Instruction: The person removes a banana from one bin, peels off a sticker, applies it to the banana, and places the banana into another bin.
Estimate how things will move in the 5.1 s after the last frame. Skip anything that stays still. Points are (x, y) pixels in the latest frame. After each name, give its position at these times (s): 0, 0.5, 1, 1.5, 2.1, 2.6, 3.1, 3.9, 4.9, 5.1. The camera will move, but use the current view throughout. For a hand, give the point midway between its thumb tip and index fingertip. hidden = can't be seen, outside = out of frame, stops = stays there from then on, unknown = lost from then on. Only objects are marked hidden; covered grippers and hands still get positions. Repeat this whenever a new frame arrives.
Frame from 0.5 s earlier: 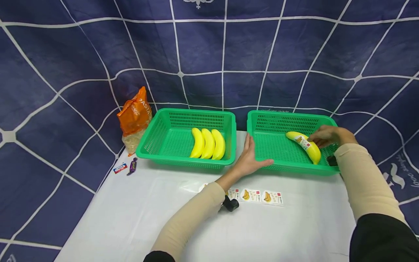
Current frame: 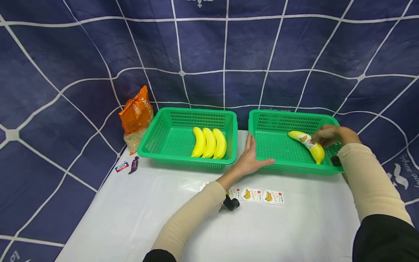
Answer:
yellow banana with label: (310, 144) (308, 144) (317, 147) stops
right hand: (313, 143) (310, 147) (320, 150) (323, 141) (313, 138) (306, 145) (287, 143) (215, 120) (197, 136) (198, 136)

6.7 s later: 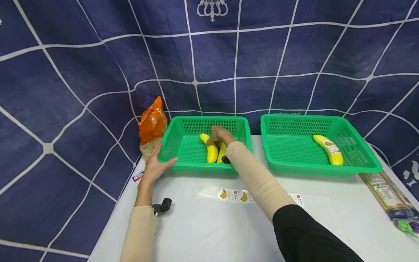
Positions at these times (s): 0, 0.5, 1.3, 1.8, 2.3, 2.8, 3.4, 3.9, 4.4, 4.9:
yellow banana: (211, 148) (215, 141) (242, 151) (263, 174) (269, 215) (269, 236) stops
right hand: (207, 143) (212, 132) (238, 144) (259, 170) (266, 208) (265, 229) stops

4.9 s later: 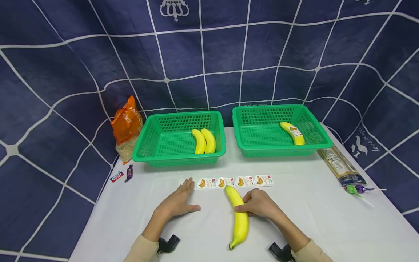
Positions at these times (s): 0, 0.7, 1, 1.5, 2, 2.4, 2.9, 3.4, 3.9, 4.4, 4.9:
right hand: (237, 210) (240, 194) (228, 187) (208, 185) (197, 187) (194, 187) (194, 186) (193, 186) (196, 185) (198, 184) (204, 180)

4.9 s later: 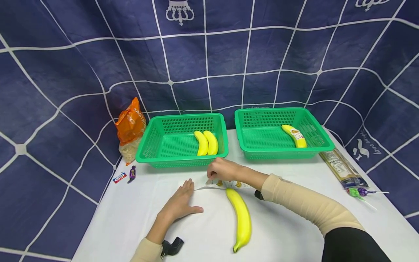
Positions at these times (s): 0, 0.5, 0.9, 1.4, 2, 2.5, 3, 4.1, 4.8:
white sticker with banana picture: (211, 182) (218, 179) (226, 181) (235, 183) (241, 191) (243, 195) (243, 203) (243, 209) (243, 208)
left hand: (195, 198) (194, 197) (194, 197) (190, 188) (214, 195) (235, 206) unknown
right hand: (207, 181) (213, 175) (222, 175) (232, 177) (237, 184) (240, 188) (239, 195) (238, 202) (238, 202)

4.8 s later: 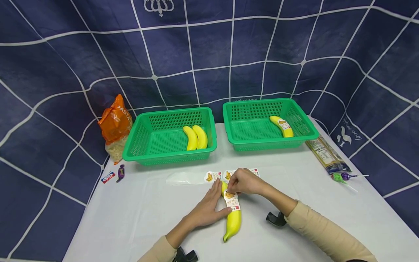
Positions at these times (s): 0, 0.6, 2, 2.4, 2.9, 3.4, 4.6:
right hand: (227, 195) (227, 195) (233, 204) (238, 211) (235, 201) (230, 198) (231, 199)

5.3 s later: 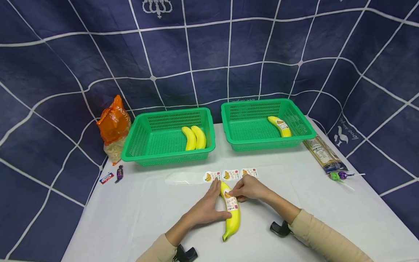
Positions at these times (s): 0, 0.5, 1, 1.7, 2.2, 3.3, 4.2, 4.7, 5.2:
yellow banana: (233, 210) (233, 210) (233, 210) (231, 210) (232, 210) (235, 213) (235, 214) (244, 209) (263, 177)
white sticker with banana picture: (231, 201) (231, 201) (230, 201) (229, 202) (231, 202) (233, 205) (232, 206) (241, 201) (260, 168)
right hand: (229, 198) (228, 198) (226, 199) (226, 200) (228, 200) (229, 203) (228, 205) (237, 199) (256, 166)

